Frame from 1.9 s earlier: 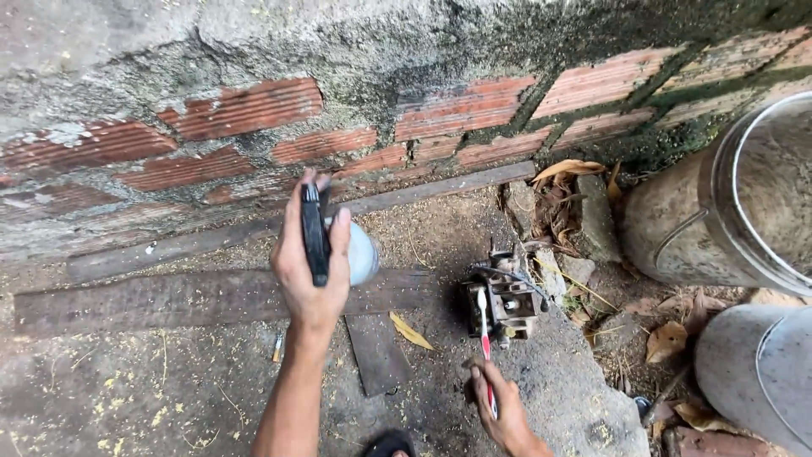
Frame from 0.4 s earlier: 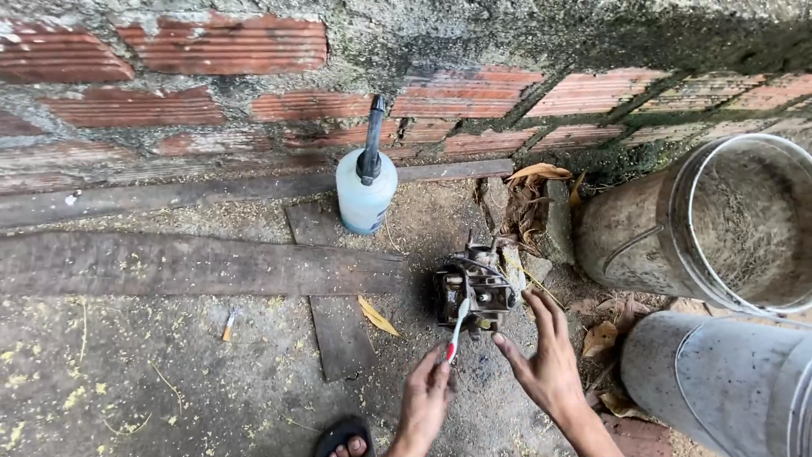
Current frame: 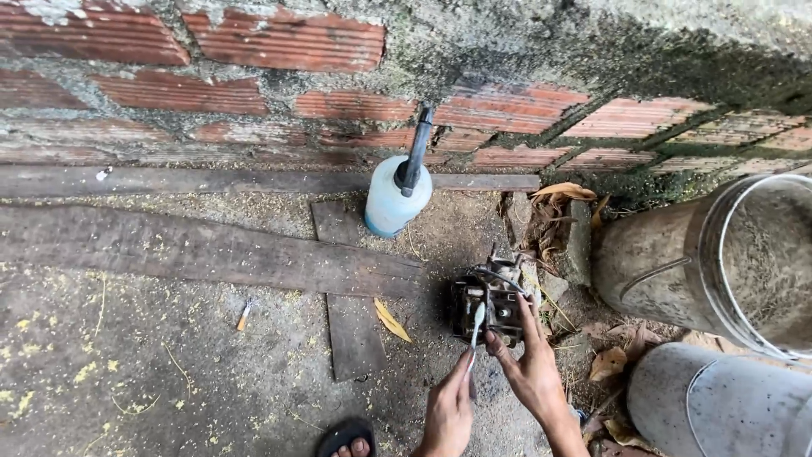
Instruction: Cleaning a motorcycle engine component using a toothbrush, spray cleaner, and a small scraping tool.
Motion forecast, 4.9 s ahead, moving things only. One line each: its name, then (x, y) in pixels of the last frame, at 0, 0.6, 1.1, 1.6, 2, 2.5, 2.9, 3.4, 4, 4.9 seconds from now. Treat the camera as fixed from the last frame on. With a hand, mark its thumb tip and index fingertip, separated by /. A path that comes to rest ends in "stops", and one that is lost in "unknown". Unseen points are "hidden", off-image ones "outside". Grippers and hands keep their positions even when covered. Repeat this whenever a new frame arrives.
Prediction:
red and white toothbrush: (473, 348) (475, 332) (473, 341) (472, 317) (470, 344) (465, 313) (453, 336) (449, 323) (448, 338) (443, 329)
left hand: (465, 381)/(464, 349) (479, 366)/(475, 329) (476, 375)/(472, 336) (474, 362)/(471, 323) (470, 377)/(467, 331) (462, 362)/(465, 319) (449, 372)/(455, 332) (443, 364)/(451, 325) (441, 372)/(450, 336) (426, 353)/(444, 327)

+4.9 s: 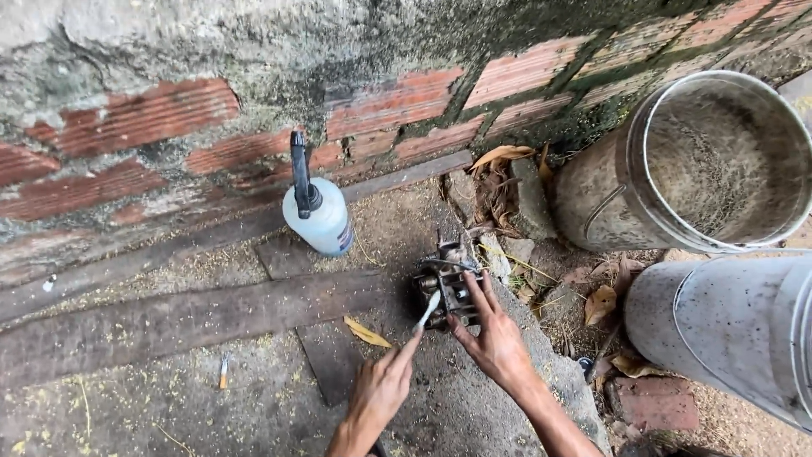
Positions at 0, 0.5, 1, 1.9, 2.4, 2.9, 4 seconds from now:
red and white toothbrush: (417, 330) (418, 324) (419, 319) (434, 339) (430, 338) (410, 340) (412, 332)
right hand: (448, 320)/(469, 271) (470, 321)/(468, 281) (468, 334)/(476, 278) (449, 323)/(471, 270) stops

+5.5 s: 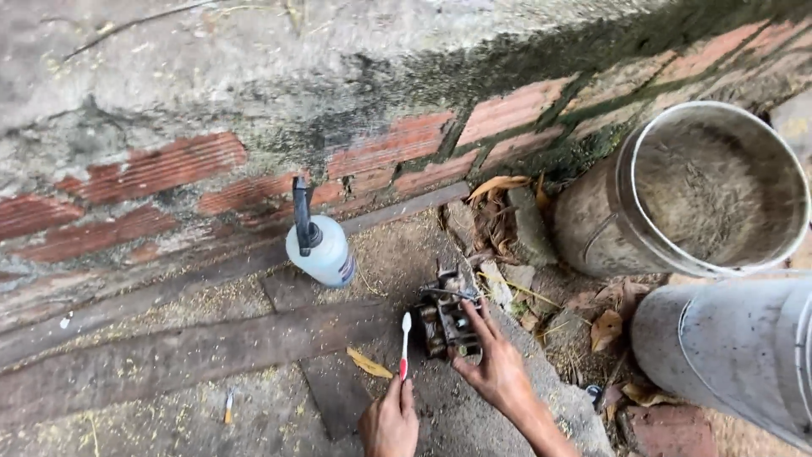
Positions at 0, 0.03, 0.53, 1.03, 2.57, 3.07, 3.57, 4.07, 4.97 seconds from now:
red and white toothbrush: (403, 364) (405, 361) (426, 347) (432, 340) hidden (414, 343) (415, 356) (411, 342) (420, 351)
left hand: (406, 383)/(408, 381) (409, 378)/(409, 373) (429, 367)/(425, 370) (436, 364)/(437, 380) unknown
right hand: (444, 353)/(468, 298) (444, 353)/(468, 297) (443, 354)/(468, 296) (447, 353)/(469, 299) (467, 343)/(474, 297) (455, 356)/(470, 299) (443, 354)/(468, 294) stops

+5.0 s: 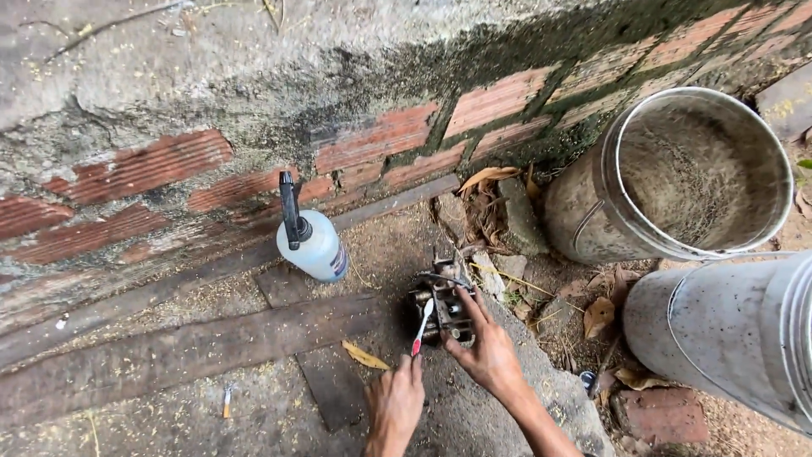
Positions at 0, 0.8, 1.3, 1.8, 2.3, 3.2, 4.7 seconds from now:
red and white toothbrush: (417, 343) (428, 375) (415, 392) (434, 374) (464, 371) (448, 368) (423, 369)
left hand: (416, 366)/(413, 371) (430, 389)/(426, 396) (415, 412)/(414, 416) (431, 395)/(432, 389) (462, 393)/(465, 398) (448, 382)/(443, 389) (418, 387)/(417, 400)
right hand: (438, 339)/(460, 286) (438, 339)/(462, 283) (450, 328)/(477, 280) (506, 327)/(507, 304) (508, 341)/(501, 316) (469, 351)/(484, 318) (524, 325)/(526, 309)

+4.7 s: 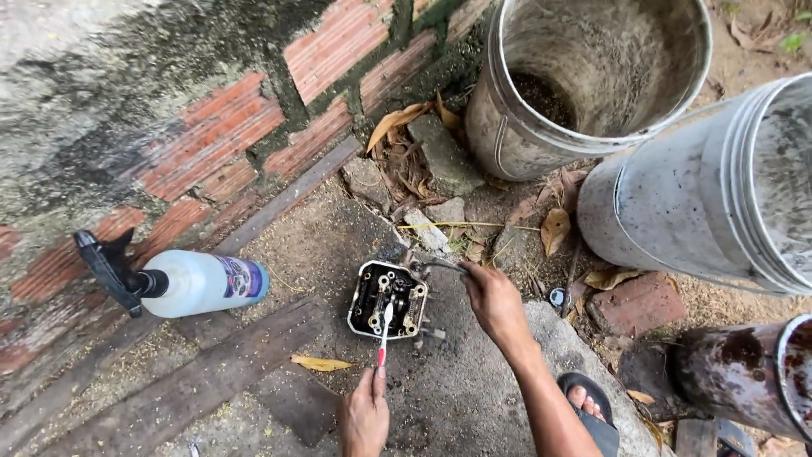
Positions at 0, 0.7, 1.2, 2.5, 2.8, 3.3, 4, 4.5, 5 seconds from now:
translucent spray bottle with black trigger: (188, 282) (188, 282) (188, 282) (188, 282) (188, 282) (206, 277) (372, 448) (406, 437) (410, 432)
red and white toothbrush: (382, 353) (400, 346) (396, 328) (379, 342) (421, 301) (568, 297) (414, 316) (426, 284) (424, 260)
left hand: (380, 375)/(385, 385) (400, 368)/(396, 368) (398, 354)/(390, 349) (389, 368)/(394, 367) (318, 354)/(292, 354) (191, 240)/(128, 220) (390, 366)/(357, 339) (407, 350)/(389, 345) (416, 344)/(384, 331)
right hand: (461, 282)/(462, 263) (414, 321)/(427, 285) (419, 318)/(425, 284) (402, 340)/(401, 334) (420, 322)/(418, 337) (570, 297)/(555, 305) (430, 318)/(433, 318) (439, 289)/(445, 291) (436, 270)/(437, 267)

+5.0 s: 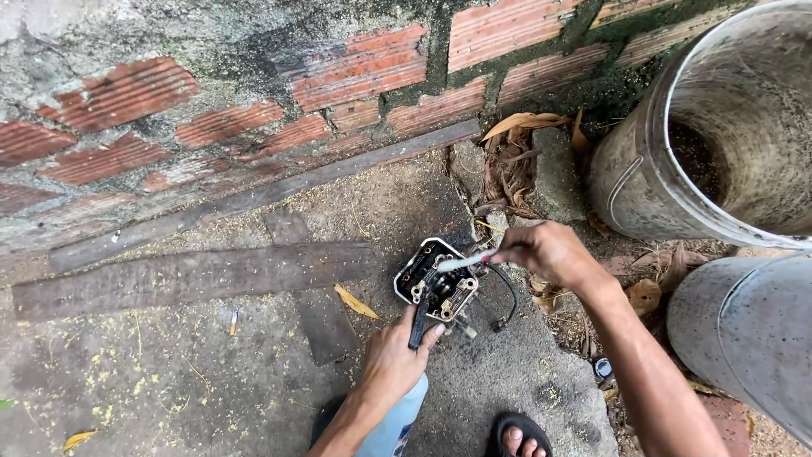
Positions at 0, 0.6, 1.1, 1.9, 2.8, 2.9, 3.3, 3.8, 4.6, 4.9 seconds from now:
translucent spray bottle with black trigger: (398, 400) (409, 408) (410, 418) (408, 413) (405, 400) (405, 399) (401, 399) (403, 393) stops
red and white toothbrush: (483, 258) (464, 266) hidden hidden (438, 259) (450, 252) (453, 260) (477, 243) (479, 247) (478, 250)
left hand: (439, 328)/(417, 304) (441, 337)/(408, 310) (441, 343)/(412, 312) (440, 344)/(415, 314) (436, 341)/(409, 311) (429, 342)/(405, 311) (429, 338)/(399, 309) (431, 334)/(405, 304) (442, 328)/(407, 298) (444, 328)/(412, 298)
right hand: (490, 272)/(492, 270) (461, 271)/(474, 266) (446, 293)/(449, 290) (446, 281)/(459, 283) (448, 261)/(459, 256) (456, 252)/(465, 251) (461, 260)/(472, 258) (477, 252)/(492, 254) (485, 255)/(487, 246) (472, 256)/(489, 253)

